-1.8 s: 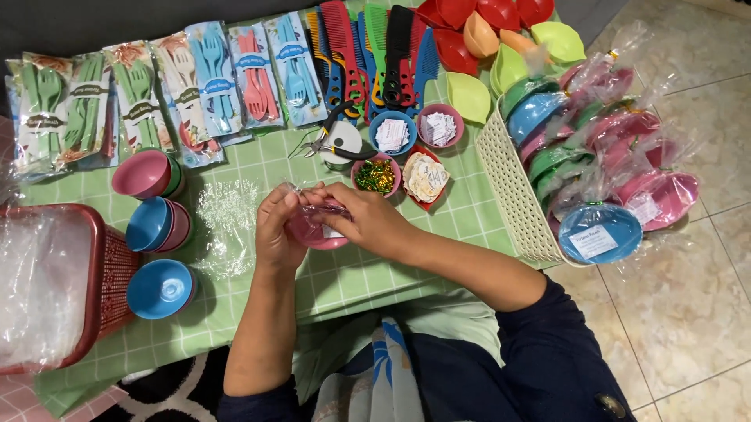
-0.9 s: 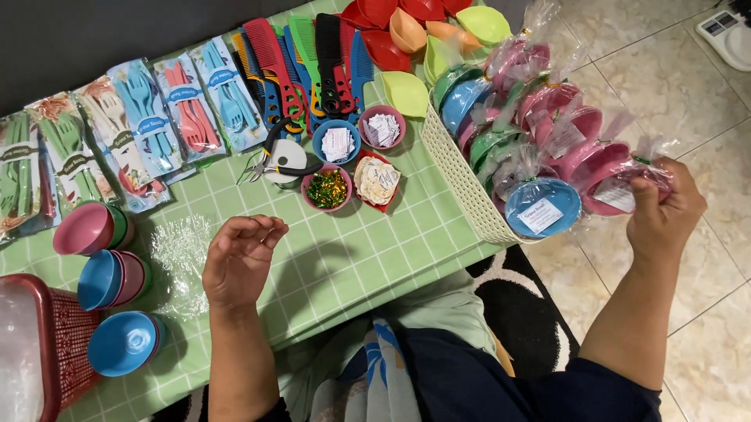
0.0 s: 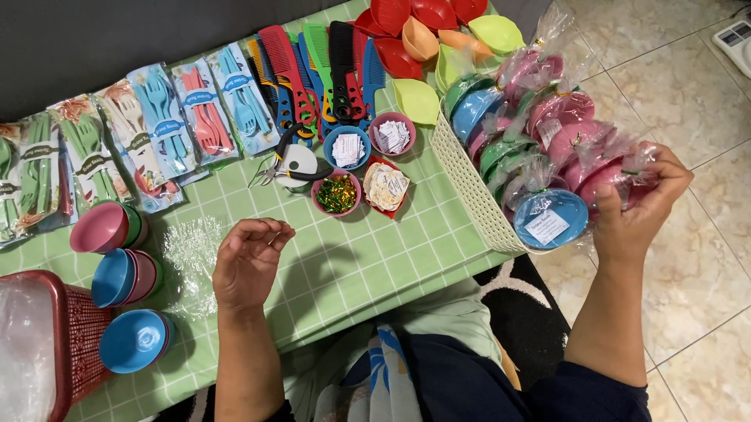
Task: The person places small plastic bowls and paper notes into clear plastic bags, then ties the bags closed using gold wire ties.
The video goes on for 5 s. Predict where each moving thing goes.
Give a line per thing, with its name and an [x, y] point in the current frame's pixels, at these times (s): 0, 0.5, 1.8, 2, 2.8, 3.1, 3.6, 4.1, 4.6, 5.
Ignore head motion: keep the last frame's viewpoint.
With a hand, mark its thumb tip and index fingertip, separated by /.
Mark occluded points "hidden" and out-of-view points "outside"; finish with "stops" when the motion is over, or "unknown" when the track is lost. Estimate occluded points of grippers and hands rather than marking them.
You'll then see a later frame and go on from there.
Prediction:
clear plastic bag: hidden hidden hidden hidden hidden hidden hidden outside [210, 226] [249, 194]
left hand: [238, 239]/[264, 230] [239, 238]/[264, 230] [210, 282]/[233, 277] [200, 291]/[223, 285] outside [18, 366]/outside [21, 372]/outside outside [223, 219]/[211, 204] [249, 197]/[237, 182]
right hand: [604, 188]/[642, 168] [619, 189]/[642, 152] [632, 222]/[633, 212] [642, 231]/[651, 223] [409, 205]/[409, 202] [404, 201]/[404, 198] [401, 198]/[402, 194] [399, 198]/[400, 194] [331, 191]/[330, 191] [291, 168]/[294, 167]

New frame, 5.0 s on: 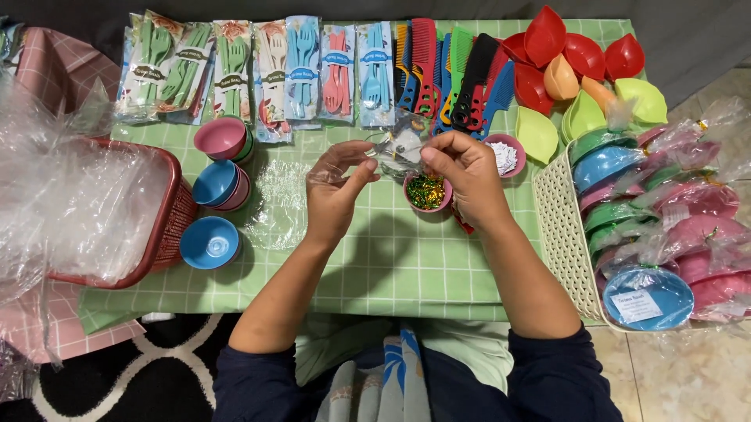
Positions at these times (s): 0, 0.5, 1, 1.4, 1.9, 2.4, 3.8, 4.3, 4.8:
clear plastic bag: [375, 158] [388, 160] [387, 206] [379, 219] [373, 219] [378, 218] [386, 244] [377, 277] [379, 273]
small blue plastic bowl: [209, 243] [209, 243] [209, 243] [209, 243] [209, 243] [211, 240] [300, 177] [424, 175] [425, 169]
left hand: [376, 161]/[368, 144] [324, 171]/[248, 132] [369, 183]/[372, 179] [367, 180]/[373, 180] [363, 189]/[363, 187] [208, 229]/[198, 228] [298, 208]/[306, 207] [380, 213]/[396, 195] [365, 244]/[374, 224]
right hand: [423, 150]/[424, 151] [422, 165]/[432, 159] [410, 186]/[404, 176] [400, 200]/[387, 177] [393, 203]/[384, 180] [404, 197]/[396, 176] [392, 218]/[385, 201] [435, 161]/[434, 160] [443, 154]/[441, 156]

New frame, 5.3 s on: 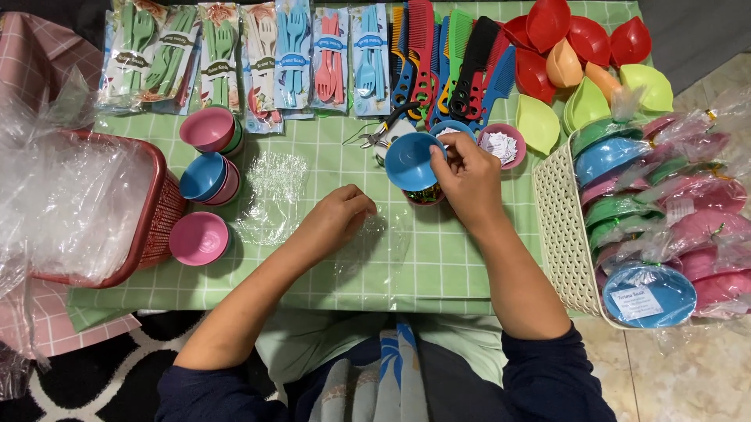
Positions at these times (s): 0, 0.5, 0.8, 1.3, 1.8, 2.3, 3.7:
clear plastic bag: [373, 249] [380, 235] [376, 238] [379, 246] [388, 251] [371, 231] [380, 231]
small blue plastic bowl: [414, 161] [412, 169] [397, 180] [387, 200] [384, 205] [360, 186] [381, 187]
left hand: [364, 215]/[370, 213] [382, 190]/[390, 189] [384, 182]/[389, 168] [384, 184]/[382, 154] [375, 170]/[393, 162] [340, 157]/[368, 164] [389, 209]/[390, 172]
right hand: [438, 149]/[435, 147] [430, 150]/[429, 146] [411, 161]/[406, 159] [393, 176]/[388, 175] [391, 179]/[379, 170] [391, 185]/[382, 172] [398, 170]/[390, 158]

